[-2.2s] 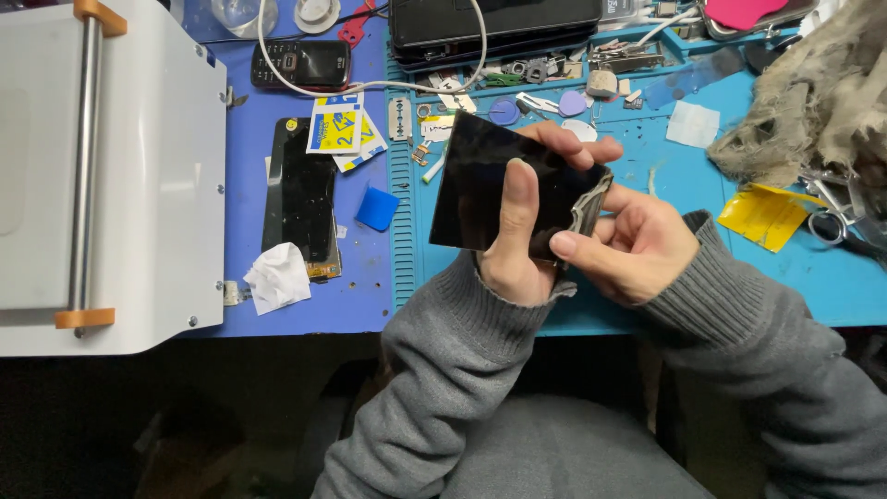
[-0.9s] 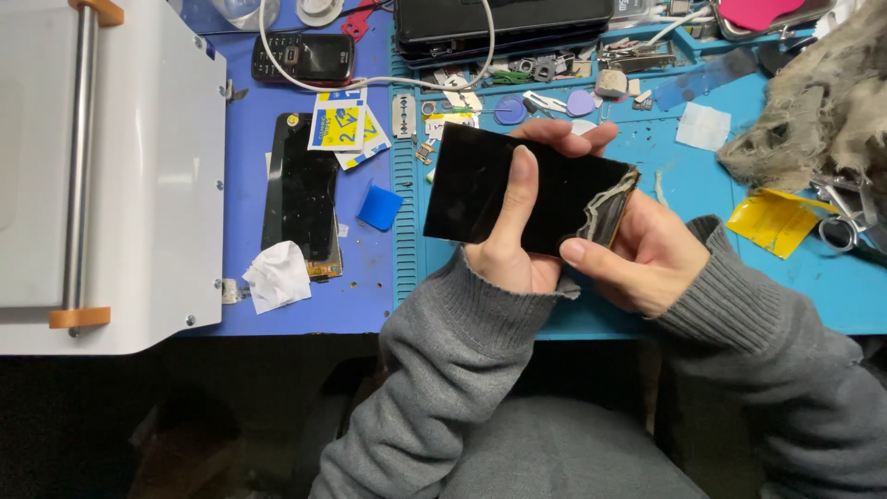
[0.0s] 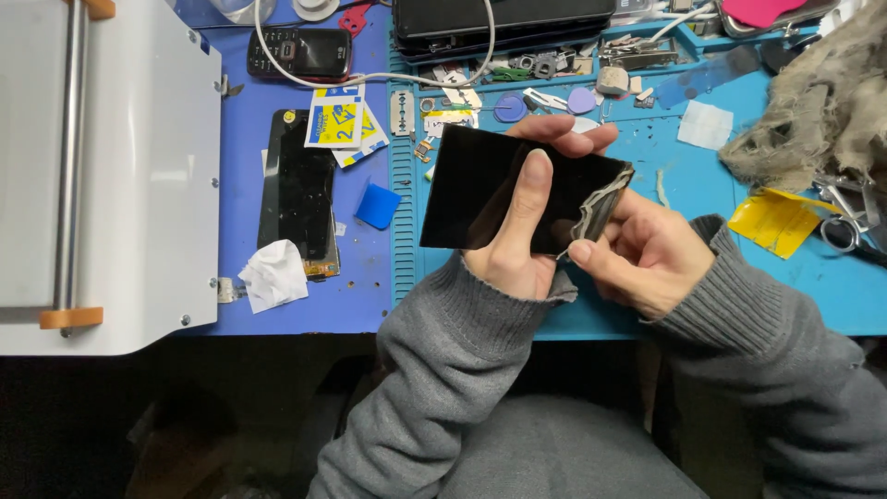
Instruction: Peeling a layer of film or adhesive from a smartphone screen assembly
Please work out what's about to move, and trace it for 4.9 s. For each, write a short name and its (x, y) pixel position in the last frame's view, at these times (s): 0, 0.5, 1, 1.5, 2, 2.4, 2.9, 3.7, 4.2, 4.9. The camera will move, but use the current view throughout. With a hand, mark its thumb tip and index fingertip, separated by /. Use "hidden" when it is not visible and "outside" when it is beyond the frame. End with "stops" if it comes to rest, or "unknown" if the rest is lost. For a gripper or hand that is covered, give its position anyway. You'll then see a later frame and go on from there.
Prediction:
left hand: (536, 160)/(566, 126) (539, 159)/(568, 126) (540, 162)/(571, 121) (527, 158)/(560, 120) (521, 156)/(553, 120) (528, 159)/(571, 125) (523, 152)/(566, 112) (506, 150)/(538, 115) stops
right hand: (575, 250)/(587, 239) (571, 247)/(577, 234) (576, 247)/(591, 248) (600, 245)/(581, 257) (584, 249)/(581, 273) (566, 255)/(591, 279) (596, 246)/(581, 268) (572, 251)/(577, 247) (613, 244)/(573, 246) (567, 265)/(568, 251)

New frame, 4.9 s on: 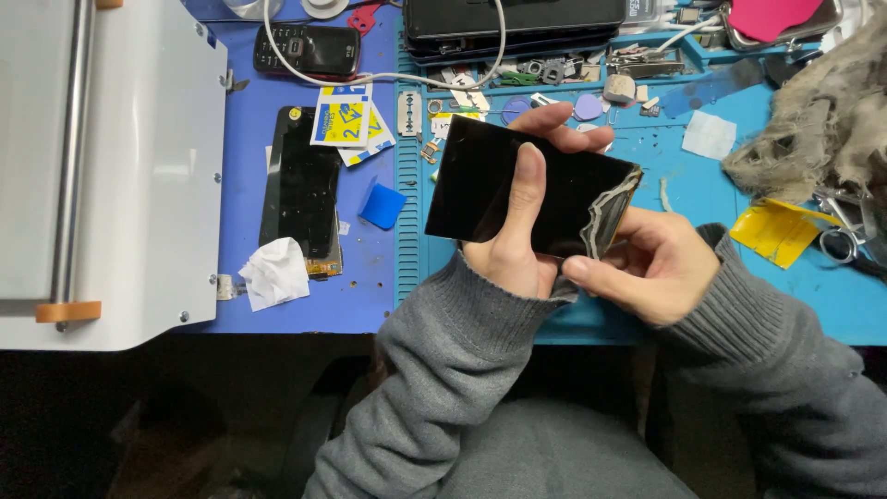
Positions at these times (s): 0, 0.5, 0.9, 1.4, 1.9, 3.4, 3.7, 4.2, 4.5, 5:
black smartphone screen panel: (528, 190) (519, 188) (518, 187) (512, 186) (510, 185) (530, 188) (510, 184) (520, 189) (500, 188) (513, 188)
left hand: (526, 151)/(559, 113) (512, 148)/(544, 111) (510, 149)/(539, 111) (511, 147)/(538, 112) (510, 142)/(539, 112) (509, 150)/(544, 111) (496, 149)/(526, 112) (507, 153)/(542, 119) (487, 148)/(522, 119) (503, 152)/(536, 115)
right hand: (572, 270)/(574, 256) (602, 267)/(580, 262) (578, 256)/(588, 264) (571, 254)/(595, 257) (589, 230)/(577, 268) (602, 234)/(594, 291) (602, 229)/(606, 253) (579, 257)/(596, 264) (575, 262)/(601, 265) (607, 265)/(584, 245)

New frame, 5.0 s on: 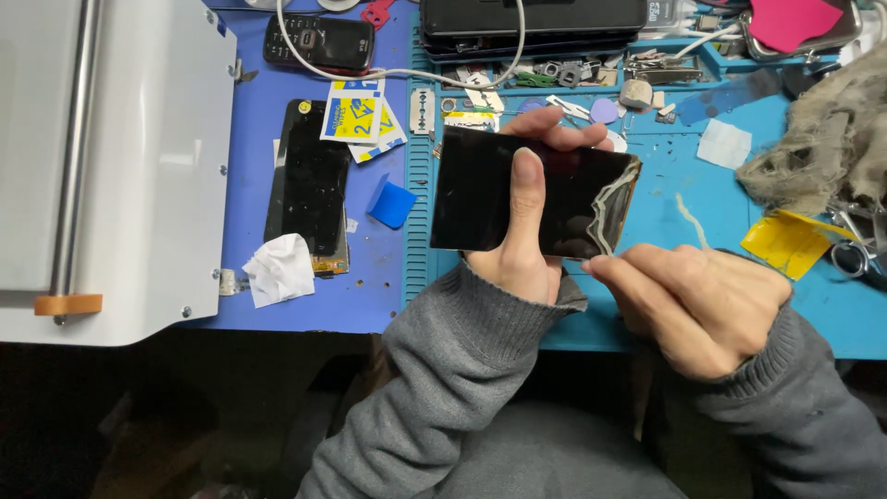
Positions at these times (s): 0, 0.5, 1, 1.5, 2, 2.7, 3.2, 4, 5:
black smartphone screen panel: (531, 194) (521, 192) (524, 194) (554, 201) (558, 203) (555, 203) (547, 203) (557, 208) (560, 204)
left hand: (523, 157)/(557, 120) (513, 153)/(545, 113) (516, 160)/(548, 120) (555, 160)/(606, 126) (570, 169)/(617, 140) (566, 172)/(618, 141) (543, 165)/(597, 134) (556, 169)/(611, 135) (561, 165)/(618, 134)
right hand: (621, 276)/(598, 255) (609, 305)/(597, 284) (653, 232)/(641, 218) (610, 242)/(612, 239) (599, 249)/(635, 274) (594, 262)/(636, 270) (619, 257)/(612, 292) (622, 253)/(592, 222) (642, 231)/(626, 218)

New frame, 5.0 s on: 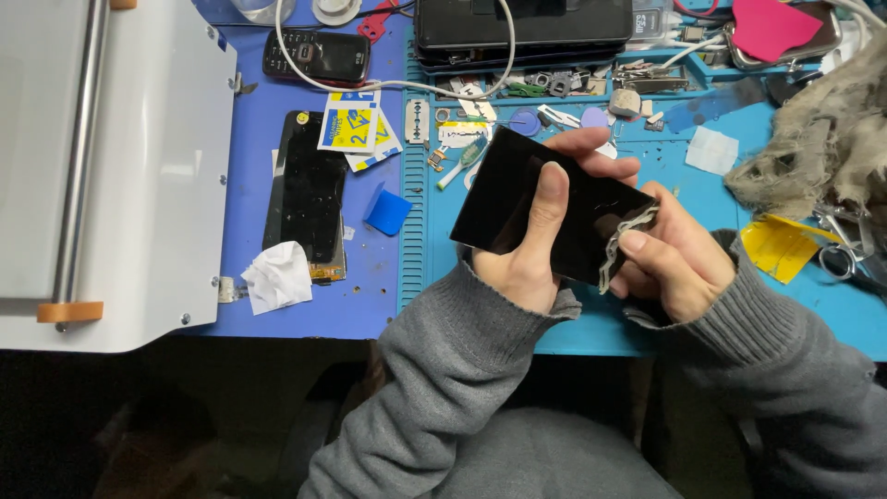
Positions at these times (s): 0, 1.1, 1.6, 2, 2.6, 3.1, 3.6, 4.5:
left hand: (550, 169)/(603, 139) (551, 175)/(597, 141) (557, 180)/(601, 145) (540, 171)/(588, 142) (533, 165)/(575, 135) (533, 159)/(536, 123) (528, 161)/(520, 117) (598, 206)/(595, 181)
right hand: (630, 233)/(614, 221) (636, 247)/(615, 219) (607, 248)/(625, 288) (625, 258)/(602, 296) (615, 246)/(607, 238) (653, 194)/(660, 197) (652, 200)/(666, 206) (698, 198)/(647, 197)

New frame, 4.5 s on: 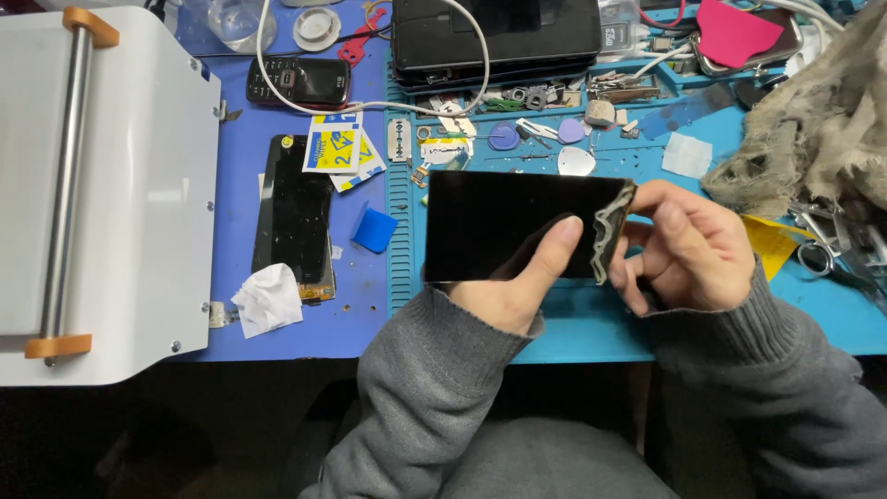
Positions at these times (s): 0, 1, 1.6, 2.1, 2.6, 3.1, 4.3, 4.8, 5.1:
black smartphone screen panel: (525, 229) (583, 214) (603, 230) (605, 230) (613, 234) stops
left hand: (567, 226)/(566, 202) (550, 226)/(547, 187) (596, 195)/(596, 200) (591, 201)/(594, 208) stops
right hand: (667, 212)/(620, 213) (662, 170)/(651, 152) (622, 176)/(607, 161) (637, 175)/(602, 164) (631, 171)/(628, 175) (642, 187)/(618, 152) (640, 190)/(622, 176) (656, 170)/(616, 179) (626, 178)/(623, 189)

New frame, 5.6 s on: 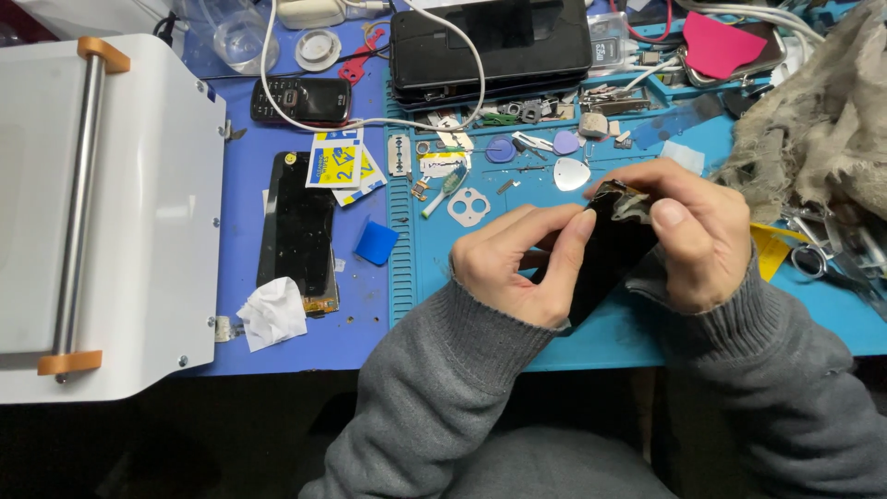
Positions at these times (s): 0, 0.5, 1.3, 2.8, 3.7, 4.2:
right hand: (658, 204)/(605, 189) (636, 196)/(622, 209) (668, 202)/(621, 205) (630, 195)/(628, 218) (623, 203)/(615, 214) (647, 201)/(622, 201)

